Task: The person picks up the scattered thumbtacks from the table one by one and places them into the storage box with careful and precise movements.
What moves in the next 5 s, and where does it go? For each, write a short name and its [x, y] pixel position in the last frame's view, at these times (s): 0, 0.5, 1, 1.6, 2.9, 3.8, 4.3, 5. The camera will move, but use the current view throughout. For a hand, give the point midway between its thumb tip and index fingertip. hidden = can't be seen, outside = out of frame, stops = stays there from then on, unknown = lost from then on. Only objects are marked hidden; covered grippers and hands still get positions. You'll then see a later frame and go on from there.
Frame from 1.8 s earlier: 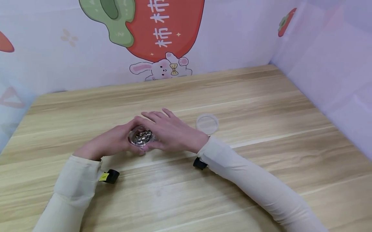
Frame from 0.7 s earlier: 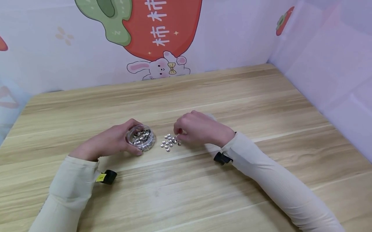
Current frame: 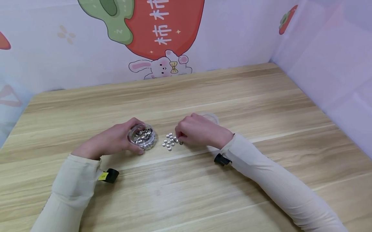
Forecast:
silver thumbtack: [178, 137] [178, 136] [176, 127] [173, 124] [137, 127] hidden hidden hidden
right hand: [177, 139] [177, 136] [175, 127] [172, 123] [137, 129] [122, 120] [121, 121] [131, 131]

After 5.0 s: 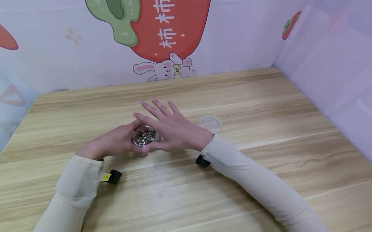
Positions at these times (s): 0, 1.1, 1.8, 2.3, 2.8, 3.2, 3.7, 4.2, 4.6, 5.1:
silver thumbtack: [182, 140] [182, 140] [182, 140] [181, 139] [181, 138] [181, 135] [178, 134] [164, 136] [143, 130] [141, 131]
right hand: [135, 133] [174, 136] [180, 141] [179, 142] [180, 142] [180, 137] [176, 134] [162, 136] [143, 132] [138, 131]

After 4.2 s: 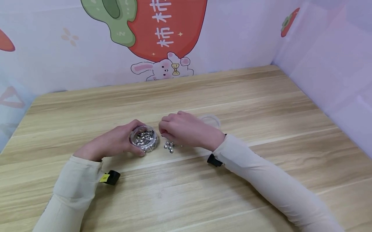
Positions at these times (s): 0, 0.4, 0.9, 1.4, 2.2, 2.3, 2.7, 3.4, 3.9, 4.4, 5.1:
silver thumbtack: [162, 135] [141, 130] [139, 131] hidden hidden hidden hidden hidden hidden hidden hidden
right hand: [160, 136] [141, 132] [136, 131] [123, 126] [129, 135] [132, 136] [157, 136] [177, 146] [181, 148] [182, 147] [177, 142]

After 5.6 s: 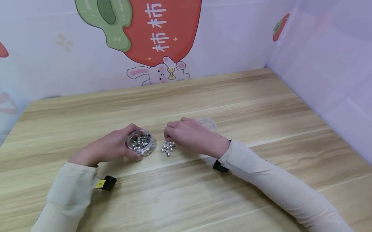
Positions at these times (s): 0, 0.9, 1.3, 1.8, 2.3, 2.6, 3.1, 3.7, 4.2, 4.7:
silver thumbtack: [166, 140] [136, 135] [134, 136] hidden hidden hidden hidden hidden hidden hidden
right hand: [165, 141] [134, 136] [133, 137] [120, 137] [119, 141] [126, 139] [152, 141] [161, 145] [166, 148] [173, 149]

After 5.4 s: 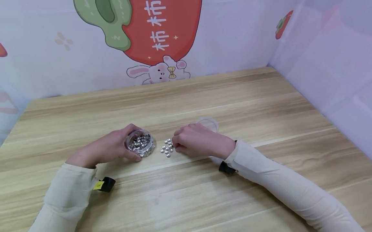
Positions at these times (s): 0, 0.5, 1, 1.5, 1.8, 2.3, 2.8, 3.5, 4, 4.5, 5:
silver thumbtack: [175, 147] [175, 145] [174, 143] [166, 143] [153, 139] [134, 134] [134, 130] hidden hidden hidden hidden
right hand: [175, 150] [175, 147] [174, 144] [165, 145] [151, 142] [133, 138] [132, 133] [123, 136] [120, 136] [124, 137] [150, 134]

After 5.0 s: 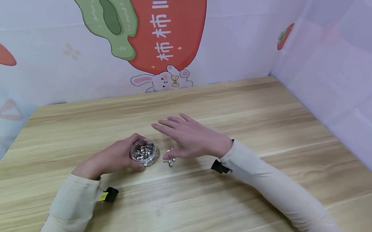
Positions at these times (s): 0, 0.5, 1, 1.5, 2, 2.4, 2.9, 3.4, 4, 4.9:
silver thumbtack: hidden [173, 150] [173, 150] [173, 150] [172, 145] [165, 143] [141, 142] [139, 142] hidden hidden
right hand: [154, 143] [165, 148] [176, 152] [176, 151] [173, 145] [165, 144] [141, 143] [137, 142] [127, 145] [153, 140]

